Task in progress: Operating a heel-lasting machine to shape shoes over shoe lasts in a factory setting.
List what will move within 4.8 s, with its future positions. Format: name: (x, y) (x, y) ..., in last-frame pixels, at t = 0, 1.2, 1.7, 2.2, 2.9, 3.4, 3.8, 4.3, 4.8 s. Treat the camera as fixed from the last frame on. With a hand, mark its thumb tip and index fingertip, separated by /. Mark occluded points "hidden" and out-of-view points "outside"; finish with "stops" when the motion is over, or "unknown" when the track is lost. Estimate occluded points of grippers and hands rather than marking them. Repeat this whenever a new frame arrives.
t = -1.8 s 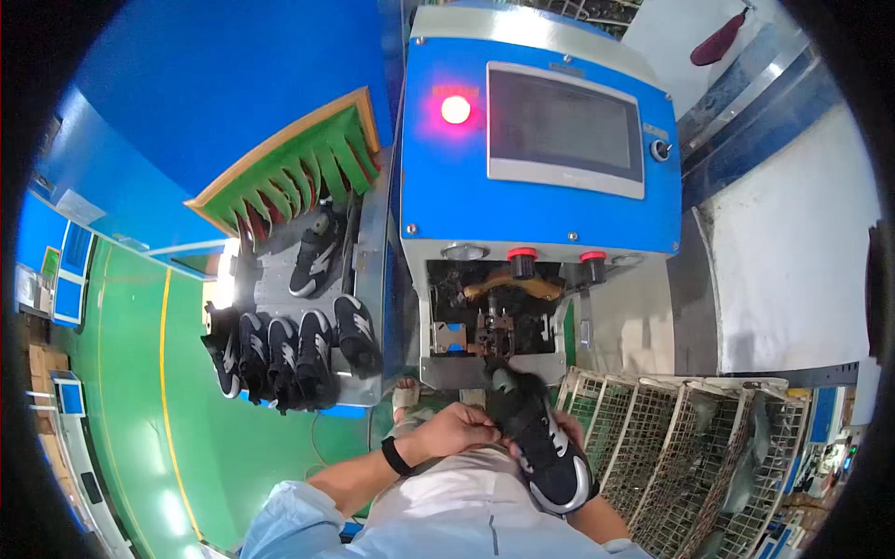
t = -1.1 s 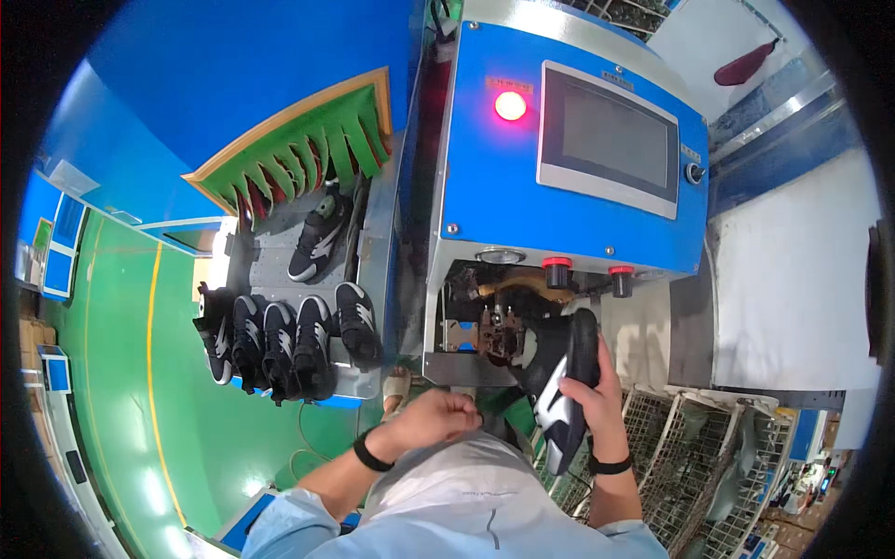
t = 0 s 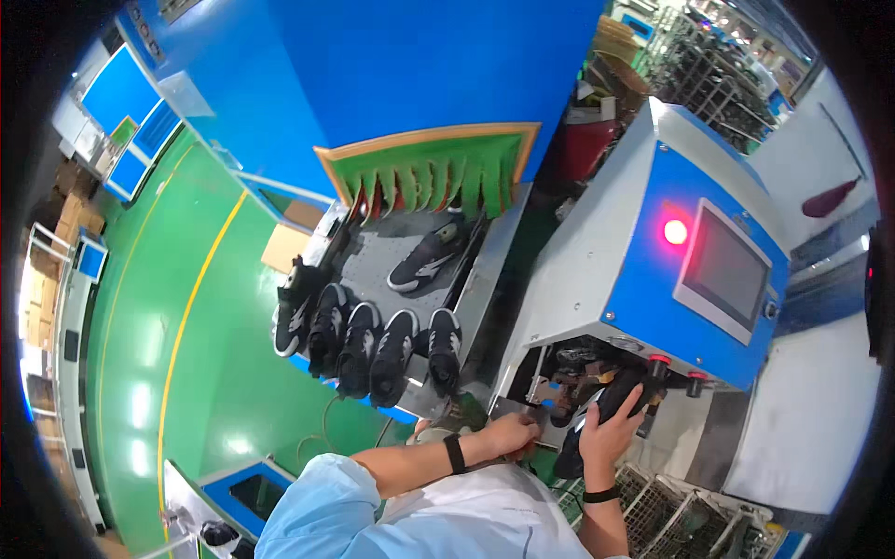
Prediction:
black sneaker with white stripes: (601, 419) (547, 491) (553, 508) outside outside outside hidden hidden hidden
black sneaker with white stripes: (429, 257) (429, 257) (429, 257) (429, 257) (429, 257) (429, 257) (429, 257) (442, 236) (470, 332)
green shoe last: (449, 232) (449, 232) (449, 232) (449, 232) (449, 232) (449, 232) (449, 232) (440, 226) (438, 300)
left hand: (537, 427)/(532, 438) (493, 436)/(490, 431) (490, 485)/(481, 475) outside outside (307, 429)/(299, 415) (414, 301)/(398, 292) (441, 261)/(425, 244) (434, 358)/(429, 290)
right hand: (596, 406)/(643, 385) (628, 543)/(643, 546) (666, 518)/(670, 522) (563, 446)/(567, 428) (433, 479)/(430, 460) (501, 502)/(509, 484) (543, 496)/(551, 483) (504, 501)/(509, 493) (476, 448)/(548, 389)

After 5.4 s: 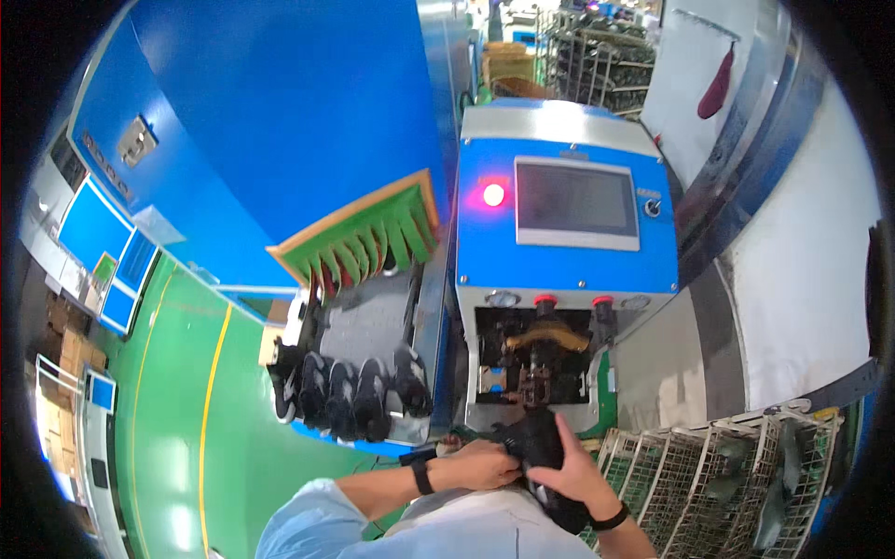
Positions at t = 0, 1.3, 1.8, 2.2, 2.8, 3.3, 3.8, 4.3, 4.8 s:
black sneaker with white stripes: (548, 464) (545, 390) (542, 386) (528, 476) (477, 458) (565, 477) (431, 518) outside outside
green shoe last: hidden hidden hidden (555, 393) (564, 429) (691, 527) hidden hidden hidden
left hand: (517, 477)/(502, 472) (471, 434)/(473, 431) (501, 425)/(500, 429) (523, 435)/(528, 478) (457, 436)/(462, 442) (541, 474)/(544, 453) (439, 507)/(436, 515) outside outside
right hand: (533, 475)/(561, 415) (541, 376)/(568, 338) (541, 394)/(577, 357) (537, 508)/(565, 470) (547, 472)/(580, 449) (700, 526)/(699, 536) (688, 428)/(694, 419) (443, 450)/(447, 437) (400, 470)/(404, 456)

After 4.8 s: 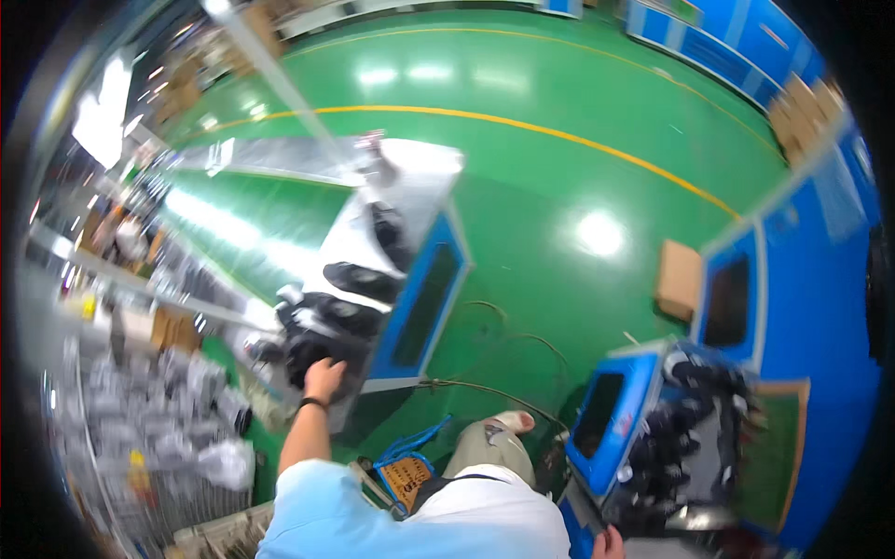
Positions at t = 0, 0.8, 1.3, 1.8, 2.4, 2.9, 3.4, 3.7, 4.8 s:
black sneaker with white stripes: (702, 375) (702, 375) (700, 369) (704, 358) outside outside outside outside (578, 543)
green shoe last: hidden hidden hidden (711, 354) outside outside hidden hidden outside
left hand: (339, 364)/(330, 368) (667, 451)/(672, 437) (733, 382)/(740, 359) (694, 373)/(694, 346) outside outside outside outside (602, 553)/(587, 548)
right hand: (602, 534)/(608, 527) outside outside outside outside outside outside outside outside

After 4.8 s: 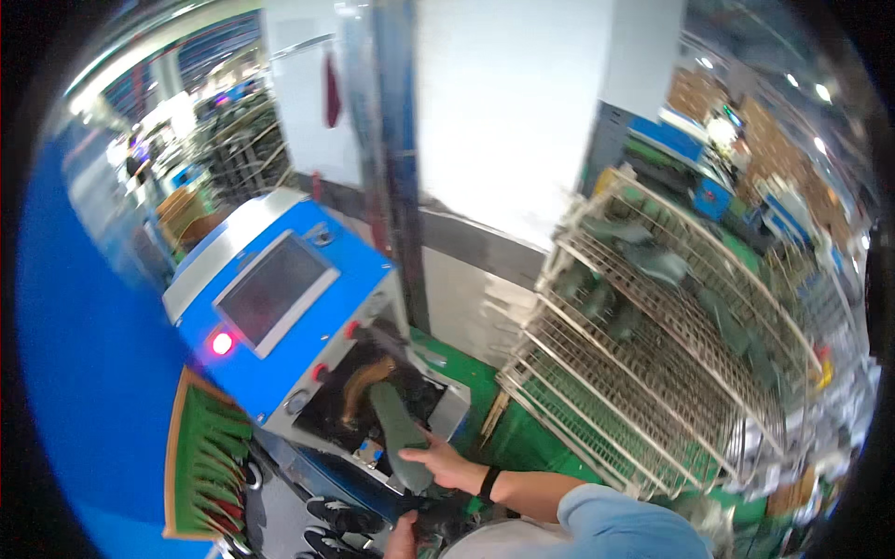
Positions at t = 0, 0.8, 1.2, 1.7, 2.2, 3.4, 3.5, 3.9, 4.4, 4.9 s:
black sneaker with white stripes: (436, 534) (480, 473) (462, 529) outside outside hidden hidden hidden hidden hidden
left hand: (409, 513)/(424, 511) (466, 468)/(464, 468) (473, 526)/(475, 533) outside outside unknown
right hand: (412, 457)/(408, 430) (633, 353)/(637, 353) (543, 329)/(542, 317) (451, 503)/(439, 494) outside (490, 508)/(474, 501) (493, 512)/(479, 505) outside outside outside

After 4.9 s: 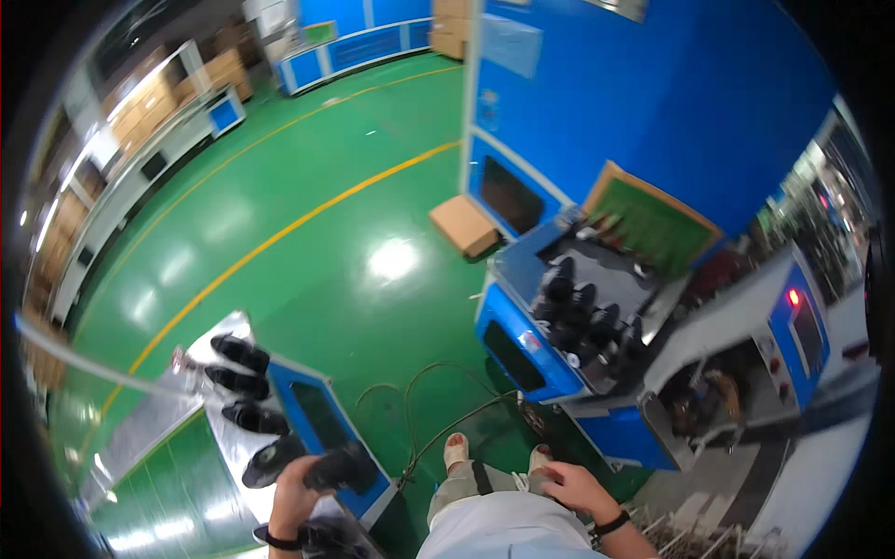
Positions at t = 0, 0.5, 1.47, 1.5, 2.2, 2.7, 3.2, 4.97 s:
black sneaker with white stripes: (340, 470) (653, 424) (709, 468) (711, 464) (704, 428) (706, 426) (669, 468) (655, 486)
left hand: (334, 494)/(320, 464) (649, 465)/(611, 402) (686, 431)/(678, 444) (684, 435)/(674, 445) (656, 422)/(643, 424) (677, 417)/(666, 418) (678, 436)/(668, 461) (670, 480)/(656, 478)
right hand: (542, 491)/(543, 465) (656, 457)/(675, 411) (723, 467)/(725, 450) (722, 463)/(730, 447) (702, 416)/(728, 408) (682, 434)/(716, 424) (661, 479)/(686, 463) outside

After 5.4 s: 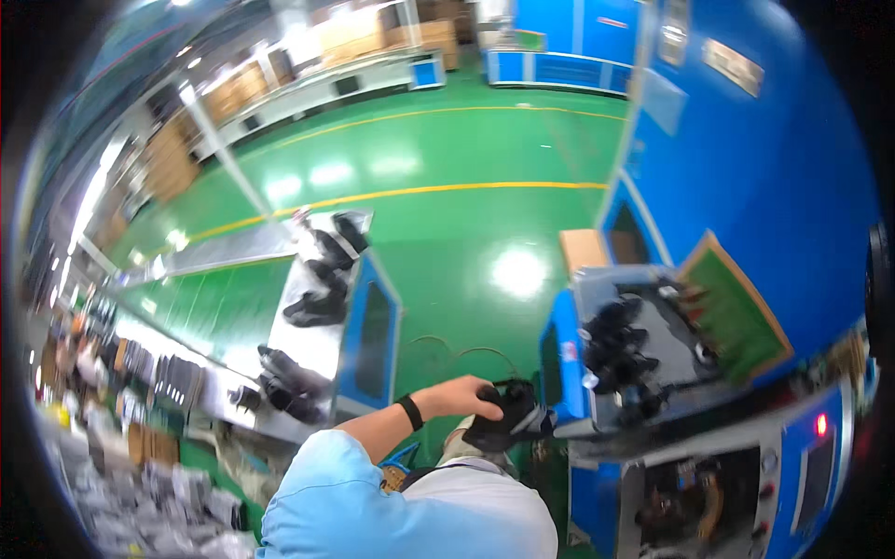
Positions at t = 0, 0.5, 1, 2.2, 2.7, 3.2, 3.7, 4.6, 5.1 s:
black sneaker with white stripes: (506, 415) (305, 358) (312, 363) hidden hidden hidden hidden hidden hidden
black sneaker with white stripes: (315, 310) (315, 310) (315, 319) (635, 546) (672, 542) (657, 529) (648, 541) (677, 531) (674, 523)
left hand: (497, 415)/(493, 405) (326, 361)/(321, 369) (318, 323)/(320, 317) (598, 534)/(584, 527) (641, 492)/(631, 496) (625, 487)/(617, 491) (653, 516)/(652, 518) (631, 525)/(628, 512) (626, 485)/(622, 486)
right hand: outside (563, 463)/(575, 453) (546, 453)/(556, 445) (640, 554)/(644, 537) (680, 529)/(708, 535) (658, 516)/(693, 517) (643, 552)/(642, 542) (673, 527)/(709, 526) (676, 516)/(711, 523)

